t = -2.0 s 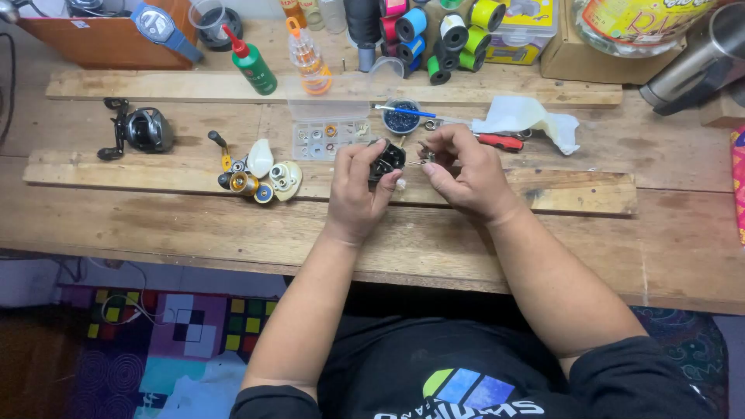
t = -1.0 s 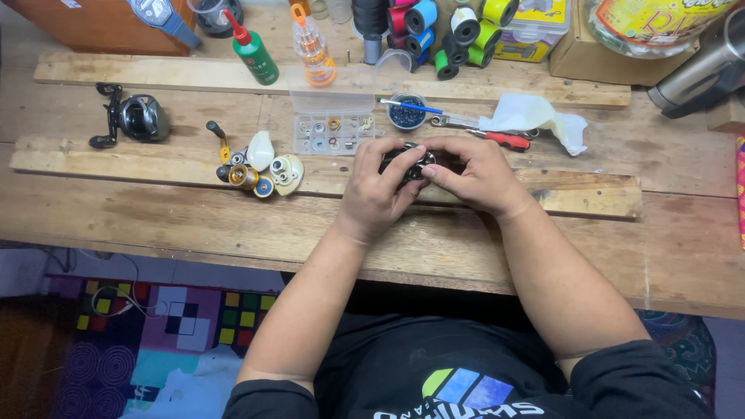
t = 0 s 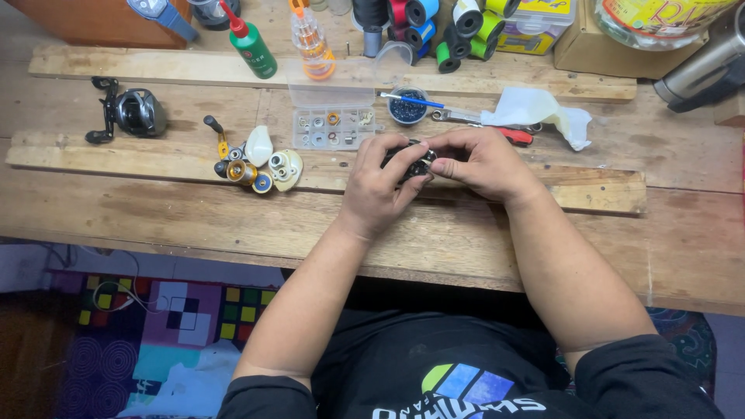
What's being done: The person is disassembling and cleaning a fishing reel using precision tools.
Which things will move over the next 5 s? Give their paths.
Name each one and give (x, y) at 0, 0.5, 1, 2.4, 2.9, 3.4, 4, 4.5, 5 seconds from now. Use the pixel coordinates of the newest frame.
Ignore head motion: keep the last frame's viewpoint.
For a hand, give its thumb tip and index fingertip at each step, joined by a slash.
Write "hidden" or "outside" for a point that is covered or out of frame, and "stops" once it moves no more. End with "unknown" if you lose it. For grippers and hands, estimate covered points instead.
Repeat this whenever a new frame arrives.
black fishing reel frame: (411, 161) (412, 161) (413, 160) (417, 165) (412, 168) (384, 162) (401, 166) (416, 166) (407, 157)
left hand: (427, 178)/(425, 146) (428, 175)/(422, 145) (425, 175)/(423, 144) (424, 171)/(423, 148) (421, 173)/(416, 153) (385, 161)/(381, 143) (375, 151)/(390, 137) (387, 159)/(399, 142) (395, 161)/(392, 138)
right hand: (424, 167)/(419, 146) (423, 169)/(420, 143) (422, 175)/(422, 140) (418, 180)/(423, 148) (411, 181)/(419, 149) (424, 166)/(415, 145) (402, 192)/(411, 141) (419, 188)/(418, 139) (421, 174)/(418, 127)

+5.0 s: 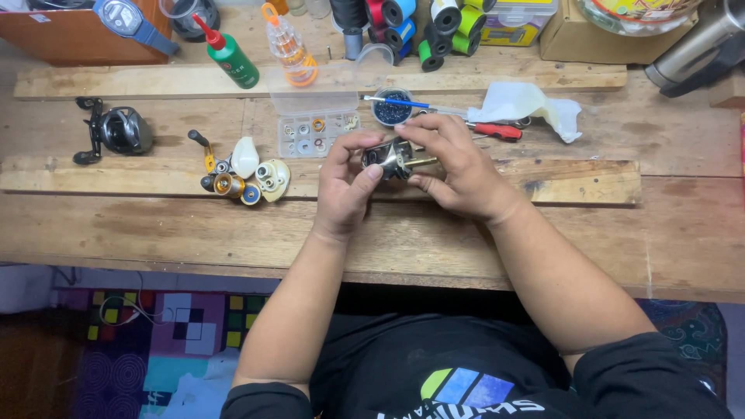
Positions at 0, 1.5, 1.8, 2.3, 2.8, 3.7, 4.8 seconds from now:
black fishing reel frame: (389, 159) (381, 159) (382, 160) (355, 167) (273, 183) (286, 187) (290, 185)
left hand: (377, 164)/(373, 141) (413, 169)/(360, 130) (415, 166)/(363, 130) (387, 170)/(343, 140) (302, 178)/(247, 161) (312, 184)/(264, 166) (324, 184)/(270, 169)
right hand: (405, 176)/(397, 128) (406, 164)/(394, 136) (406, 168)/(393, 140) (408, 167)/(394, 142) (412, 154)/(403, 143) (462, 132)/(464, 127) (425, 149)/(421, 145)

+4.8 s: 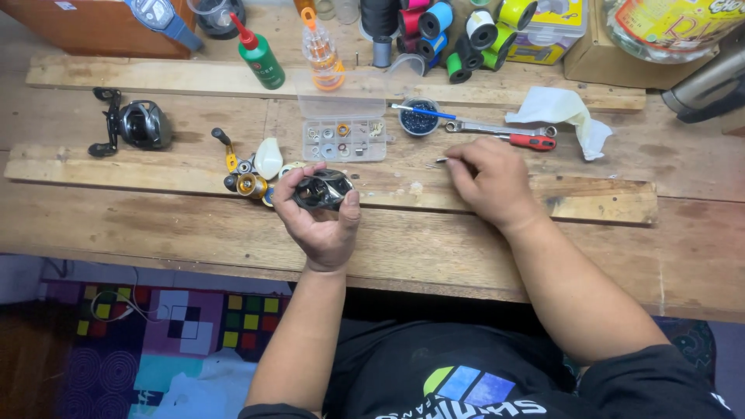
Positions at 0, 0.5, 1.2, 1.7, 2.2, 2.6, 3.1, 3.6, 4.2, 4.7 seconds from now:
black fishing reel frame: (322, 190) (328, 187) (367, 180) (389, 158) (380, 153) (379, 153) (402, 163) (421, 172) stops
tiny metal screw: hidden hidden hidden (434, 151) (442, 164) (449, 176) (459, 170) (443, 162) (443, 166) (443, 168)
left hand: (357, 191)/(304, 173) (360, 188)/(310, 168) (400, 186)/(346, 158) (418, 162)/(374, 131) (410, 155)/(363, 125) (408, 154)/(363, 125) (434, 166)/(394, 133) (448, 175)/(421, 136) stops
right hand: (451, 162)/(447, 157) (463, 173)/(461, 168) (425, 176)/(437, 171) (439, 163)/(442, 159) (443, 185)/(443, 181) (452, 177)/(442, 174) (458, 158)/(451, 149) (444, 166)/(450, 167) (443, 168)/(449, 171) (442, 169)/(448, 176)

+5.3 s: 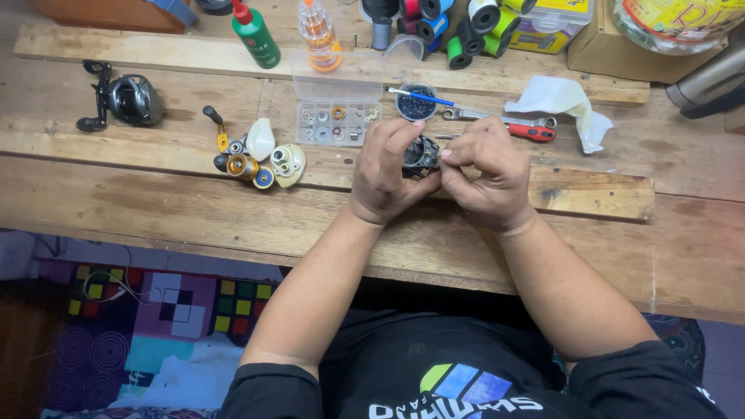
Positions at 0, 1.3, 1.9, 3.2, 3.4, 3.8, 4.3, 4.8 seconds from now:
left hand: (452, 161)/(422, 120) (433, 178)/(408, 155) (435, 174)/(409, 153) (440, 176)/(415, 155) (439, 176)/(414, 154) (434, 176)/(403, 145) (434, 177)/(408, 141) (436, 182)/(410, 142)
right hand: (437, 155)/(442, 164) (430, 167)/(433, 141) (439, 160)/(435, 138) (441, 156)/(437, 138) (441, 157)/(437, 140) (434, 164)/(437, 141) stops

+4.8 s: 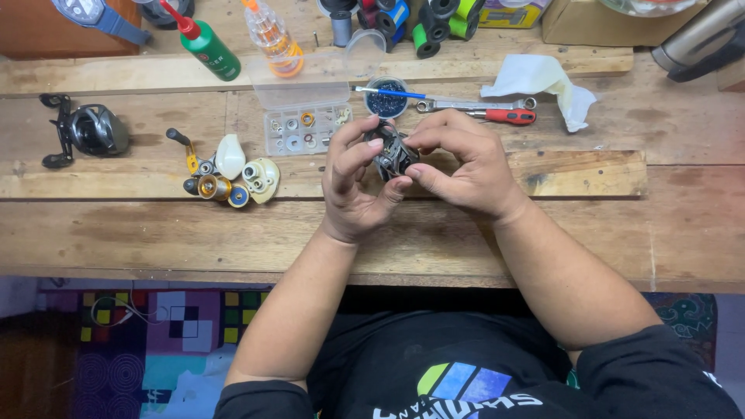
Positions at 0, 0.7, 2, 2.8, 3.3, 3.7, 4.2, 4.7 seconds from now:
black fishing reel frame: (392, 151) (401, 149) (411, 145) (406, 149) (412, 150) (411, 148) (412, 140) (415, 143)
left hand: (409, 181)/(376, 144) (409, 181)/(381, 141) (417, 169)/(388, 124) (392, 154)/(391, 126) (392, 160)/(388, 129) (408, 178)/(390, 133) (418, 174)/(395, 140) (418, 168)/(397, 139)
right hand: (406, 166)/(407, 143) (413, 164)/(415, 147) (413, 146)/(420, 142) (414, 150)/(416, 132) (416, 164)/(418, 143) (422, 164)/(414, 147) (415, 159)/(419, 156) (413, 146)/(419, 149)

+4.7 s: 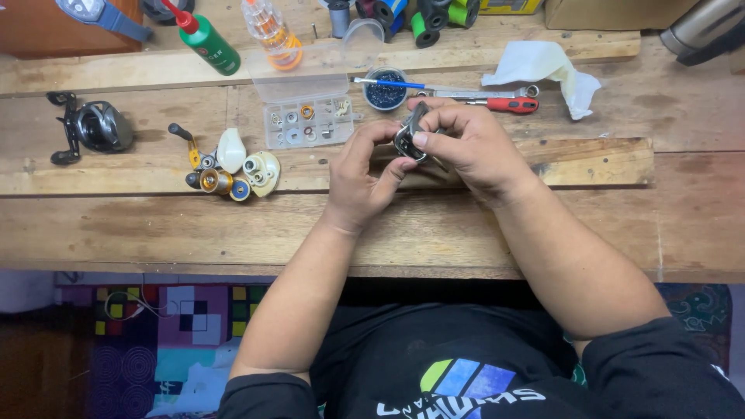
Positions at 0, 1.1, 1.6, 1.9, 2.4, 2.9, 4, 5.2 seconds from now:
black fishing reel frame: (414, 135) (406, 137) (402, 140) (400, 140) (399, 141) (398, 143) (397, 127) (393, 142)
left hand: (417, 160)/(396, 132) (380, 140)/(382, 126) (372, 137)/(375, 134) (375, 135)/(378, 132) (371, 137)/(375, 132) (371, 137)/(376, 135) (375, 138)/(378, 97) (377, 156)/(373, 133)
right hand: (412, 138)/(418, 142) (410, 140)/(410, 116) (407, 144)/(406, 122) (404, 145)/(407, 122) (401, 147)/(406, 122) (400, 149)/(405, 124) (387, 152)/(412, 117) (396, 163)/(400, 128)

